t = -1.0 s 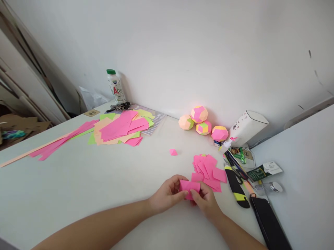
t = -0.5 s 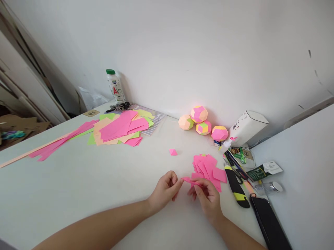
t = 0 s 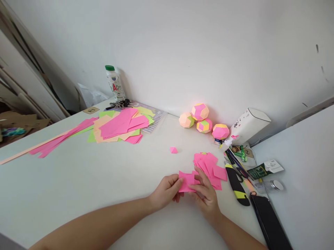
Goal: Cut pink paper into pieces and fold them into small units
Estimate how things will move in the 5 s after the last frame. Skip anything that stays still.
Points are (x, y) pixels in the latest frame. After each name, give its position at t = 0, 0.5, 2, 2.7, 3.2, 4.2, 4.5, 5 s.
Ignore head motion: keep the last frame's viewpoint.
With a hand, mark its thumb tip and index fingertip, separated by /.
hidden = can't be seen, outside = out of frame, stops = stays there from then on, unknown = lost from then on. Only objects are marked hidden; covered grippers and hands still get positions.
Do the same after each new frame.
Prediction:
left hand: (185, 177)/(182, 189) (190, 188)/(190, 192) (191, 189)/(190, 196) (189, 185)/(187, 191) (189, 185)/(187, 192) (185, 195)/(186, 198) stops
right hand: (191, 191)/(188, 188) (192, 187)/(190, 187) (193, 187)/(191, 188) (190, 187)/(187, 188) (190, 186)/(191, 195) (188, 193)/(186, 196) (192, 194)/(192, 196) (190, 190)/(189, 196)

